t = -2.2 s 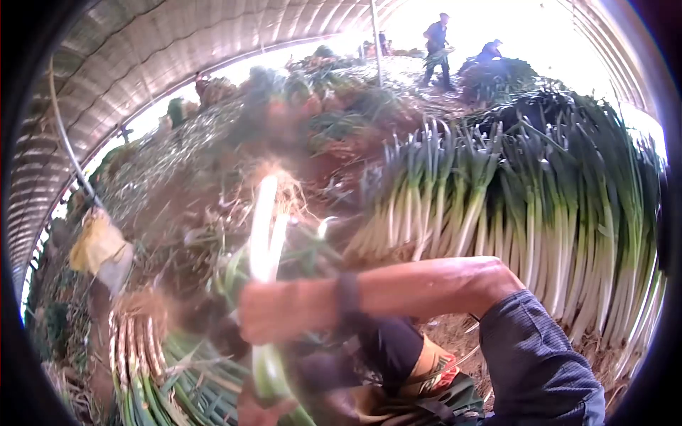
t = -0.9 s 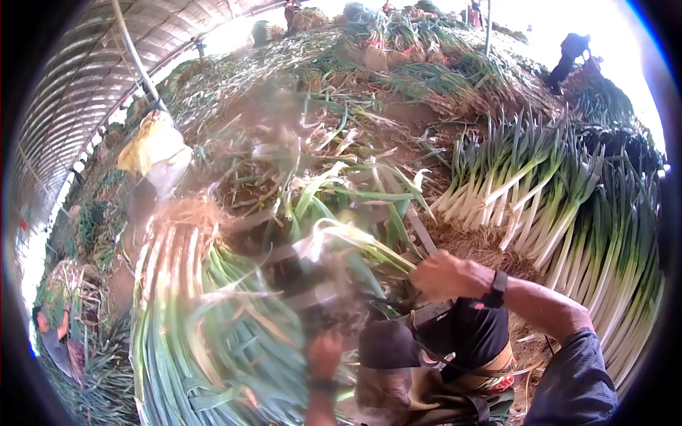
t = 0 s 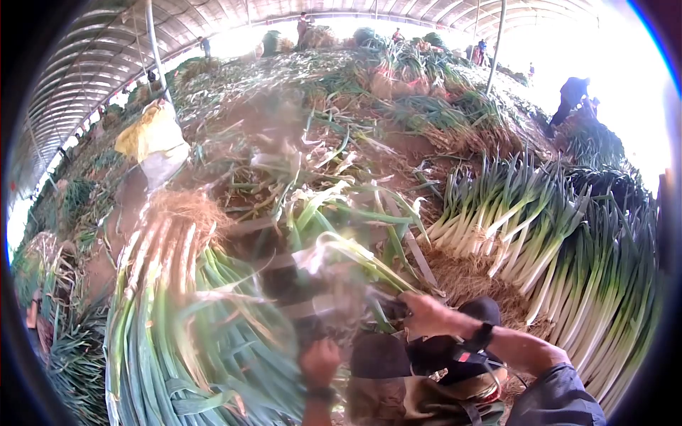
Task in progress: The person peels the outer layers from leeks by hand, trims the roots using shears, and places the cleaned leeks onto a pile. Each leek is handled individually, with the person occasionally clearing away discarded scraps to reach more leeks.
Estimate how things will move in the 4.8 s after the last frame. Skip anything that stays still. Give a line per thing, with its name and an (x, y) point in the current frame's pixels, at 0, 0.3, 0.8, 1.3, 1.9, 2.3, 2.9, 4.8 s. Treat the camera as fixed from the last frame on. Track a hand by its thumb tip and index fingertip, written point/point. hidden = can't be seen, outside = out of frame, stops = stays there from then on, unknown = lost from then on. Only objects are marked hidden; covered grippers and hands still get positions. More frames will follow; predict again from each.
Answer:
dark-handled metal trimming tool: (390, 305) (444, 253) (424, 245) (384, 225) (273, 149) (355, 203) (344, 259) hidden
clump of green leek scraps: (325, 209) (325, 209) (325, 209) (322, 211) (253, 180) (315, 174) stops
pale strip of leek peel: (357, 253) (357, 253) (357, 253) (357, 253) (357, 253) (357, 253) (297, 258) hidden
left hand: (331, 344)/(327, 346) (329, 343)/(326, 344) (328, 343)/(326, 344) (327, 342)/(325, 347) (328, 342)/(323, 338) (329, 344)/(323, 341) (330, 342)/(326, 347) (361, 311)/(342, 295)
right hand: (407, 318)/(401, 305) (457, 270)/(457, 259) (434, 259)/(440, 257) (395, 234)/(400, 227) (275, 151)/(292, 164) (367, 206)/(375, 208) (362, 263)/(363, 258) (415, 359)/(420, 325)

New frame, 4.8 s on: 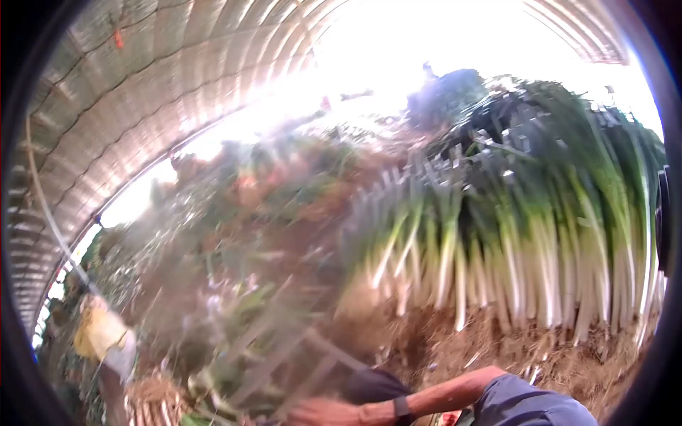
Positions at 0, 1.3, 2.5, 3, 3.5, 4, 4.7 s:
dark-handled metal trimming tool: hidden (237, 404) (248, 391) (248, 390) (254, 384) (247, 380) (267, 386)
thick leek: hidden hidden (222, 414) (255, 408) stops
leek with tan outer skin: hidden outside outside outside (189, 425) (211, 420) (213, 421)
slender leek: hidden hidden (219, 417) (248, 411) (248, 411) (248, 411) hidden
left hand: (249, 425)/(245, 417) outside outside outside/(175, 423) outside outside (273, 424)/(256, 420)
right hand: outside/(288, 421) (267, 425)/(265, 409) (277, 415)/(275, 398) (274, 412)/(274, 396) (275, 409)/(280, 388) (269, 405)/(271, 385) (287, 410)/(285, 385)

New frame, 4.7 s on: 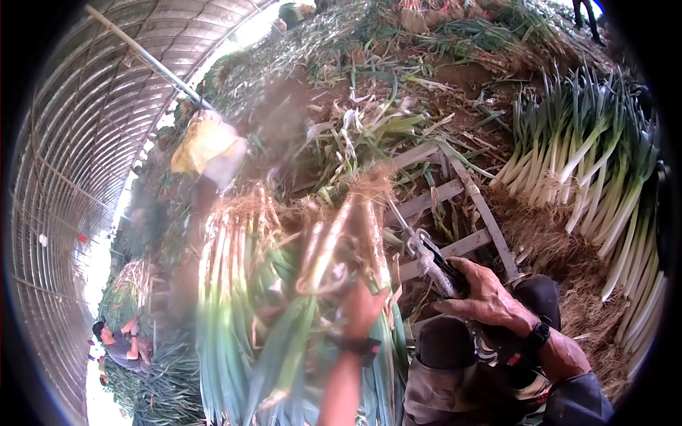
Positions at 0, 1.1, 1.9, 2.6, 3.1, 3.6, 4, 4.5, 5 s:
dark-handled metal trimming tool: (435, 264) (452, 268) (443, 263) (443, 263) hidden hidden hidden hidden hidden
thick leek: (380, 272) (380, 272) (385, 246) (396, 242) (411, 240) (392, 212) (376, 202) (387, 187) (403, 208)
leek with tan outer skin: (313, 279) (313, 279) (329, 248) (349, 271) stops
slender leek: hidden hidden hidden (347, 240) (338, 388) stops
left hand: (381, 290)/(363, 277) (379, 294)/(361, 277) (337, 240)/(328, 234) (389, 272)/(385, 265) (363, 282)/(354, 281) (388, 301)/(379, 285) (405, 295)/(395, 279) (337, 249)/(341, 249) (384, 281)/(372, 256)
right hand: (441, 310)/(447, 263) (464, 301)/(470, 270) (392, 257)/(393, 257) (396, 249)/(406, 250) (405, 229)/(421, 231) (387, 211)/(402, 207) (349, 163)/(374, 154) (354, 118)/(374, 114) (383, 142)/(377, 136)

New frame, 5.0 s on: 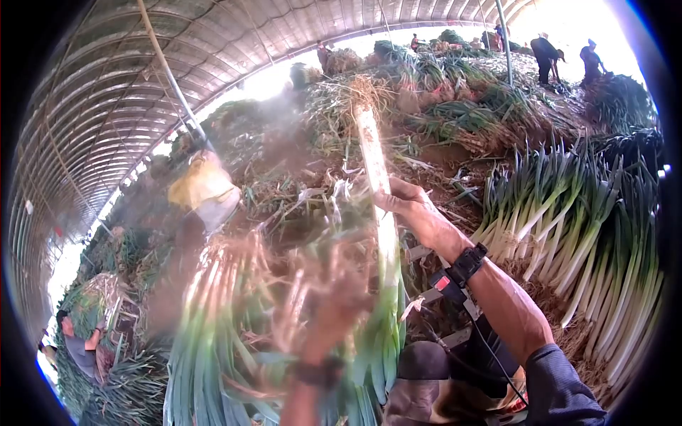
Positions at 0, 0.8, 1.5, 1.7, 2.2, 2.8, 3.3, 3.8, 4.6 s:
thick leek: (386, 234) (337, 248) (330, 312) (336, 314) (351, 312) (371, 305) (373, 314) (376, 313) (367, 319)
left hand: (366, 299)/(358, 282) (346, 279)/(344, 268) (325, 362)/(320, 350) (329, 360)/(326, 348) (343, 340)/(347, 326) (387, 361)/(370, 339) (381, 363)/(366, 343) (369, 357)/(366, 345) (369, 364)/(365, 350)
right hand: (377, 196)/(372, 195) (352, 277)/(345, 258) (414, 256)/(413, 263) (404, 271)/(408, 260) (362, 335)/(357, 328) (385, 331)/(372, 329) (375, 326)/(373, 326) (373, 324)/(375, 323) (380, 339)/(373, 331)

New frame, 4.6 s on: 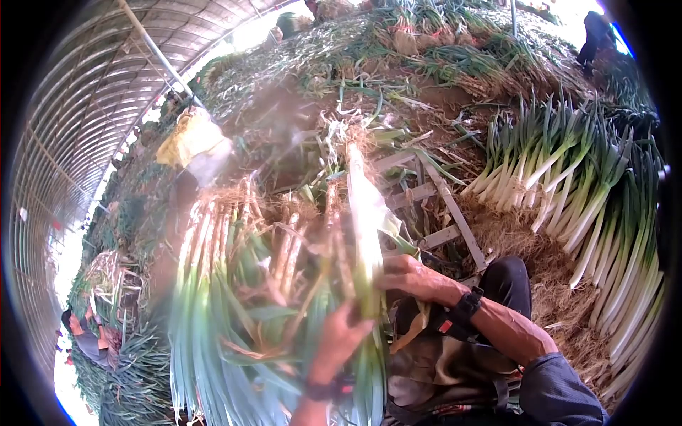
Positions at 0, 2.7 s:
thick leek: (369, 266) (312, 344)
left hand: (372, 319)/(368, 302) (308, 371)/(317, 370)
right hand: (384, 290)/(375, 280) (358, 82)/(358, 64)

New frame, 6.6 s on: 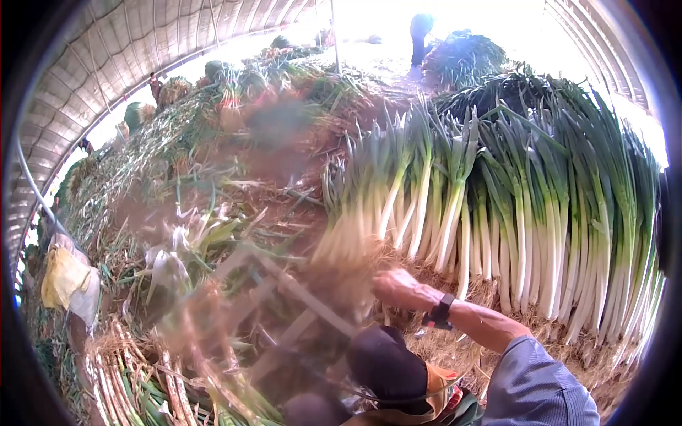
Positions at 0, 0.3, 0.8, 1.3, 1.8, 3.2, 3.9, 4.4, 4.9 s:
dark-handled metal trimming tool: hidden hidden (293, 366) (293, 352) (268, 357) (267, 373) (246, 338) (250, 352) (276, 384)
slender leek: (218, 383) (218, 383) (218, 383) (227, 406) (225, 360) (244, 365) (241, 355) (238, 355) (248, 374)

